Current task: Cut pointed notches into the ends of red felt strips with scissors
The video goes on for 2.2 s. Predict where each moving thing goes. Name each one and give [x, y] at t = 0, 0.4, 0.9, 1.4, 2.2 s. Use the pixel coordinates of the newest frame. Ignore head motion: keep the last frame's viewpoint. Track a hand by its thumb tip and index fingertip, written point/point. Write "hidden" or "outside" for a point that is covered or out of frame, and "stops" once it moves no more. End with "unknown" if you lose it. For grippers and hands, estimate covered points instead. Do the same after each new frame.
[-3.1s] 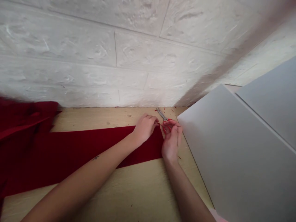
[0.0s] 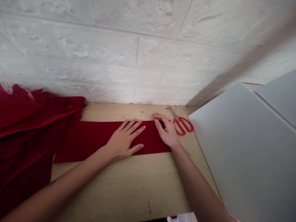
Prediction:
long red felt strip: [111, 134] [121, 139] [127, 138] stops
left hand: [144, 145]/[146, 127] [91, 131]/[91, 119] [93, 133]/[89, 118] [92, 132]/[87, 118] [100, 153]/[102, 151]
right hand: [157, 119]/[153, 117] [154, 120]/[151, 117] [164, 114]/[161, 114] [166, 113]/[164, 114] [166, 114]/[166, 115]

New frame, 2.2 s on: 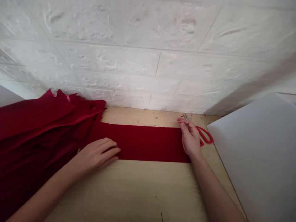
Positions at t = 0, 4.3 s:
long red felt strip: [140, 143] [140, 157]
left hand: [117, 154]/[118, 152] [87, 144]/[82, 144]
right hand: [181, 123]/[181, 124] [181, 142]/[188, 147]

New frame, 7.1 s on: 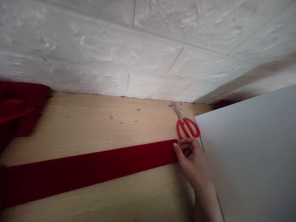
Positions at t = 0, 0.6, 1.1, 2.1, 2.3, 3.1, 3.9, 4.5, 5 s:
long red felt strip: [97, 168] [100, 166] [98, 172] [95, 167] [97, 165] [112, 162] [85, 174] [73, 184] [69, 185]
right hand: [175, 142]/[179, 143] [177, 146]/[176, 145] [160, 166]/[164, 151] [147, 158]/[151, 133] [162, 154]/[167, 132] [160, 154]/[167, 132] [191, 152]/[187, 144] [199, 150]/[195, 147] [201, 136]/[197, 136]

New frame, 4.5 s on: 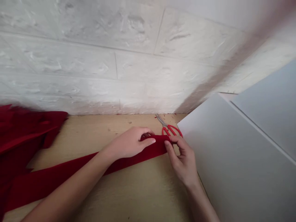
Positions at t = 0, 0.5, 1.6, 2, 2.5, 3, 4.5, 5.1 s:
long red felt strip: [83, 165] [82, 161] [86, 159] [86, 159] [87, 162] [83, 161] stops
left hand: [155, 139]/[155, 139] [153, 132]/[154, 133] [155, 126]/[154, 131] [152, 124]/[151, 129] [160, 130]/[159, 134] [156, 132]/[160, 132] [152, 126]/[154, 131] [150, 124]/[153, 129]
right hand: [166, 141]/[165, 140] [164, 131]/[163, 131] [165, 132]/[163, 133] [163, 132]/[161, 135] [165, 134]/[162, 135] [162, 137]/[161, 139] [163, 133]/[161, 133] [160, 133]/[161, 130]

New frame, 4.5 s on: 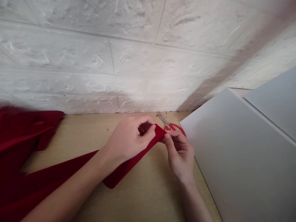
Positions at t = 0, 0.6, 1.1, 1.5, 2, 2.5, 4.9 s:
long red felt strip: [79, 165] [77, 167] [71, 166] [69, 166] [68, 167] [66, 168] [97, 135]
left hand: [153, 127]/[156, 132] [152, 125]/[155, 130] [151, 123]/[155, 127] [149, 122]/[152, 128] [149, 123]/[152, 128] [151, 125]/[155, 129] [152, 144]/[142, 125]
right hand: [166, 134]/[164, 135] [162, 134]/[163, 130] [162, 130]/[162, 122] [158, 128]/[156, 127] [161, 129]/[160, 131] [164, 127]/[157, 125] [153, 125]/[155, 130]

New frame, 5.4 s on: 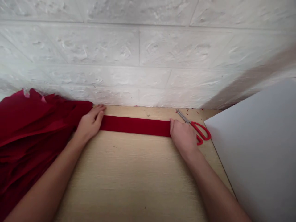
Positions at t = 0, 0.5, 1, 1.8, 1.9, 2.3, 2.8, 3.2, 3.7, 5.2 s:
long red felt strip: [129, 125] [126, 124] [128, 125] [121, 124] [121, 124] [116, 122] [119, 123] [114, 122] [108, 119] [104, 115]
red-handled scissors: [192, 125] [192, 125] [192, 125] [192, 125] [192, 125] [192, 125] [192, 125] [192, 125] [192, 126] [166, 128]
left hand: [101, 110]/[103, 107] [73, 103]/[75, 106] [104, 111]/[102, 107] [163, 139]/[155, 118] [161, 136]/[154, 118] [173, 126]/[172, 119] [183, 117]/[173, 121] [181, 110]/[165, 120] [164, 95]/[152, 108] [159, 85]/[152, 98]
right hand: [172, 120]/[174, 127] [172, 120]/[175, 127] [172, 124]/[167, 126] [171, 120]/[173, 126] [172, 119]/[174, 126] [177, 115]/[183, 128] [196, 103]/[199, 125] [192, 95]/[197, 119] [193, 131]/[194, 129] [159, 139]/[158, 130]

